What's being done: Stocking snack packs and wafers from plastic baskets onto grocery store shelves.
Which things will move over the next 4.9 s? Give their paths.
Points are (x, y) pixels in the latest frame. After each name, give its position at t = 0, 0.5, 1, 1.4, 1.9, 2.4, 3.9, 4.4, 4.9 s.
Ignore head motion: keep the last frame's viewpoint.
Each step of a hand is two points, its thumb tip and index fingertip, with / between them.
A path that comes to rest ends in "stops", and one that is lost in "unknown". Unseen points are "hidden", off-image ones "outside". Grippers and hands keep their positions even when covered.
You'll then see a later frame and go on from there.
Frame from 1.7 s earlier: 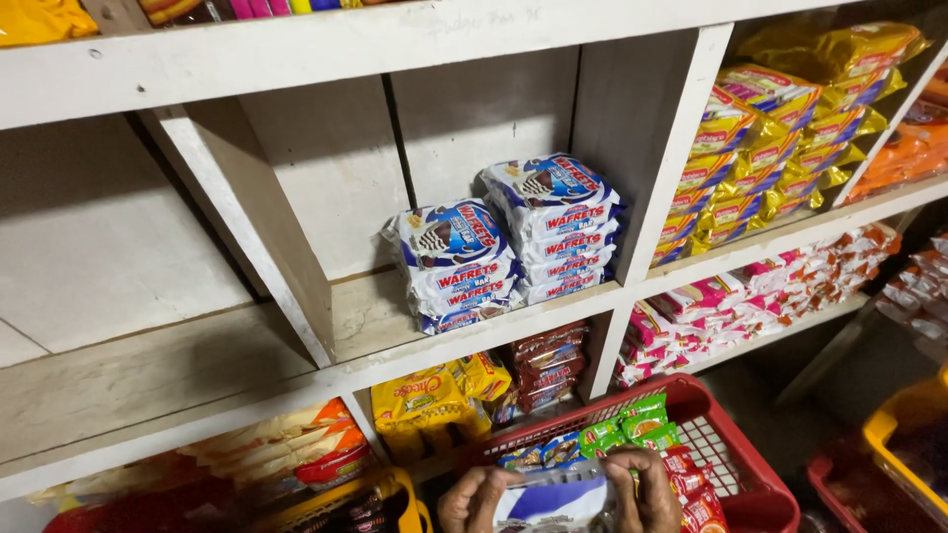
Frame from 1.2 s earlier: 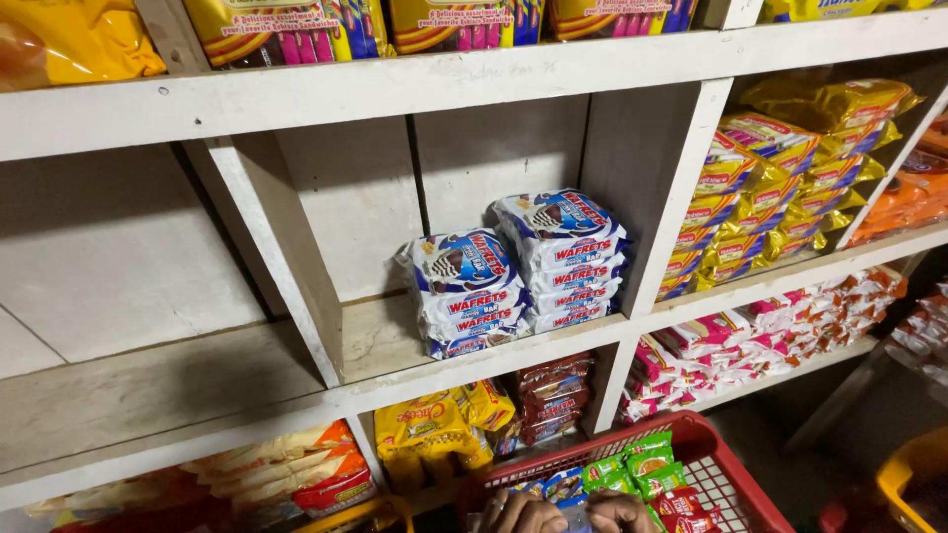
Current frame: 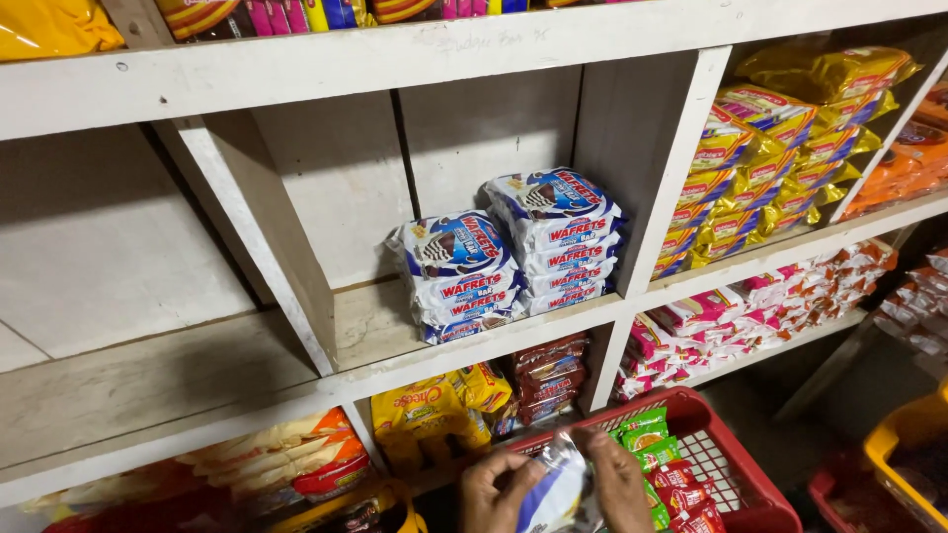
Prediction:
white and blue Wafrets wafer pack: (554, 492) (543, 483) (564, 478) (547, 488) (537, 499) (535, 525) (514, 474) (496, 457) (501, 367)
left hand: (536, 468)/(536, 475) (475, 423)/(492, 435) (481, 446)/(483, 441) (461, 453)/(468, 453) (468, 462)/(475, 464) (538, 498)/(534, 493) (472, 476)/(482, 473) (467, 502)/(459, 454) (457, 414)/(452, 381)
right hand: (598, 439)/(565, 441) (607, 447)/(608, 407) (624, 487)/(631, 427) (633, 493)/(623, 453) (603, 508)/(610, 496) (542, 511)/(547, 503) (581, 470)/(572, 460) unknown

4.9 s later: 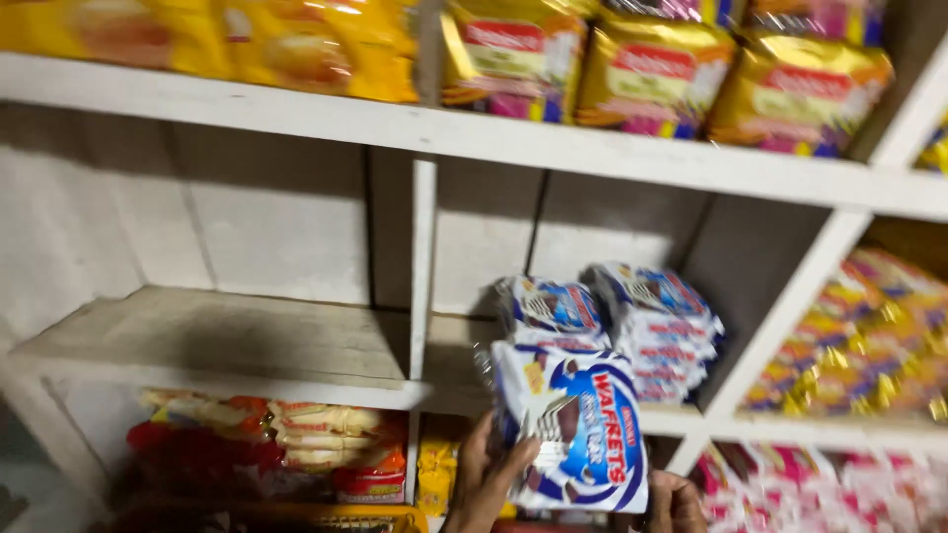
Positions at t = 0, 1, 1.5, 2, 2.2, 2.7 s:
white and blue Wafrets wafer pack: (570, 426) (556, 291) (549, 287) stops
left hand: (531, 448)/(529, 419) (504, 273)/(509, 288) (499, 292)/(500, 296) (495, 287)/(492, 289) (499, 288)/(498, 292) (498, 293)/(504, 300)
right hand: (663, 483)/(650, 486) (614, 316)/(614, 300) (595, 322)/(592, 299) (607, 326)/(606, 300) stops

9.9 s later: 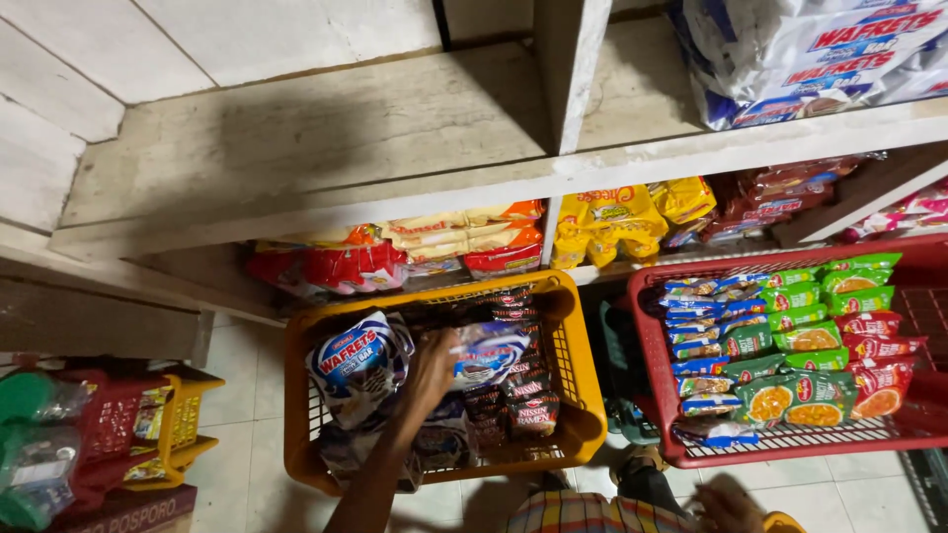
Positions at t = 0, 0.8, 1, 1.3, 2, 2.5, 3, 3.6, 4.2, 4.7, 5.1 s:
white and blue Wafrets wafer pack: (486, 357) (637, 470) (646, 466) (652, 464) (635, 475) (628, 467) (609, 440) (624, 439) (628, 457) (644, 450) (648, 457)
left hand: (452, 352)/(454, 346) (576, 432)/(580, 409) (584, 433)/(590, 413) (581, 439)/(593, 419) (574, 413)/(576, 412) (574, 414)/(578, 411) (556, 425)/(562, 421) (566, 410)/(571, 400) (599, 422)/(598, 404) (617, 427)/(608, 429) (609, 433)/(603, 433)
right hand: (695, 497)/(687, 478) (673, 475)/(680, 417) (674, 482)/(688, 422) (678, 486)/(697, 424) (674, 493)/(677, 431) (662, 491)/(666, 426) (674, 464)/(669, 438) (704, 420)/(694, 418) (705, 413)/(694, 410) (687, 420)/(678, 413) (631, 457)/(632, 459)

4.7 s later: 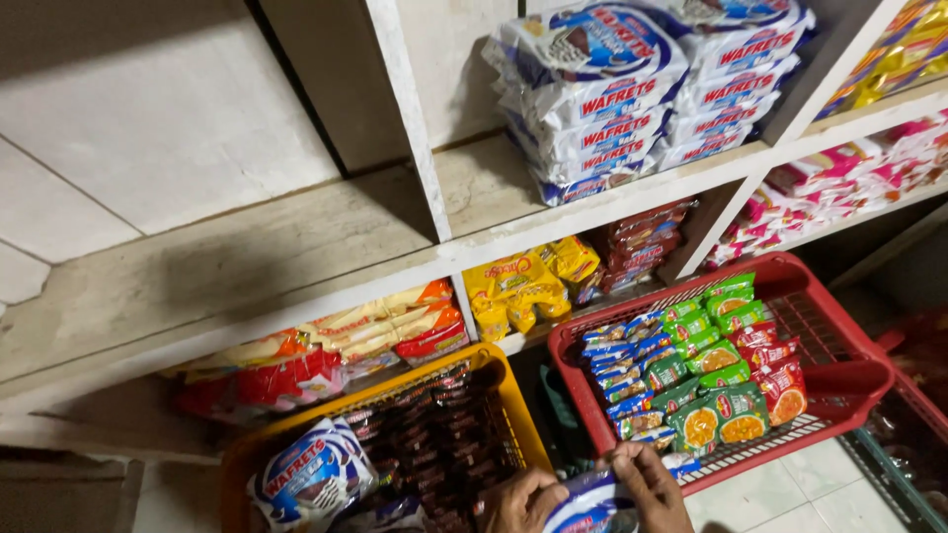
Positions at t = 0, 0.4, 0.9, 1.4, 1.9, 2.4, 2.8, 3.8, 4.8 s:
white and blue Wafrets wafer pack: (590, 509) (590, 514) (590, 521) (592, 502) (595, 515) (588, 524) (579, 524) (586, 480) (587, 495)
left hand: (560, 493)/(554, 497) (563, 504)/(558, 506) (535, 491)/(539, 500) (525, 486)/(515, 491) (546, 491)/(542, 458) (536, 472)/(536, 469) (565, 467)/(558, 477) (530, 499)/(518, 438) (525, 484)/(514, 448)
right hand: (618, 468)/(611, 464) (570, 517)/(575, 519) (656, 470)/(622, 440) (638, 453)/(619, 463) (651, 460)/(641, 482) (641, 464)/(628, 481) (614, 476)/(601, 489) (661, 442)/(634, 442) (653, 435)/(629, 441)

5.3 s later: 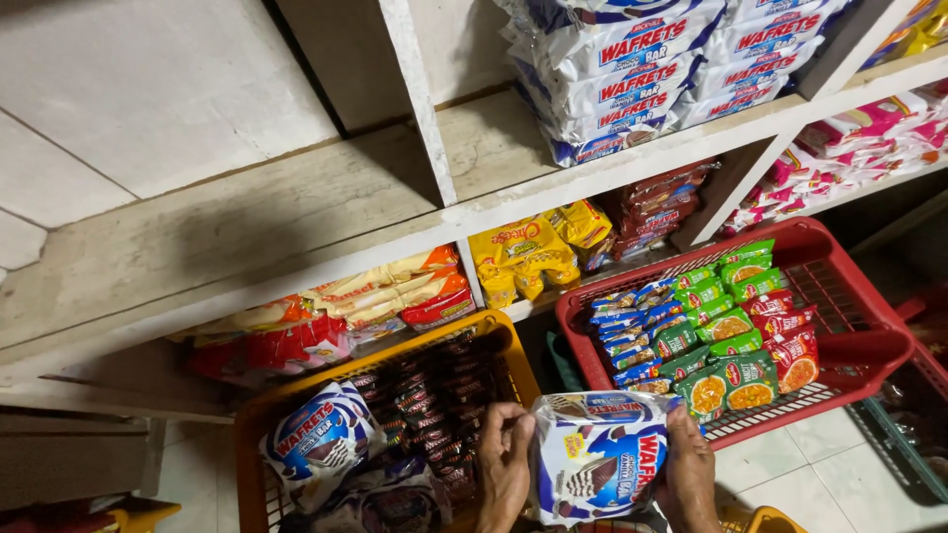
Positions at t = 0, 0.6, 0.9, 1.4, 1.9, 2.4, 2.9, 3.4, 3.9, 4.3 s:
white and blue Wafrets wafer pack: (600, 456) (583, 465) (596, 444) (581, 435) (594, 421) (582, 421) (581, 443) (576, 426) (573, 433) (568, 441)
left hand: (530, 420)/(531, 418) (542, 411)/(548, 418) (599, 424)/(594, 420) (557, 409)/(550, 409) (554, 425)/(541, 410) (520, 389)/(525, 387) (555, 415)/(557, 403) (571, 414)/(571, 410) (513, 411)/(536, 411) (505, 409)/(535, 411)
right hand: (678, 411)/(654, 413) (645, 414)/(641, 380) (584, 445)/(579, 411) (617, 397)/(613, 397) (660, 385)/(651, 394) (655, 389)/(642, 394) (653, 396)/(647, 418) (585, 414)/(585, 408) (630, 379)/(620, 369) (615, 379)/(600, 391)

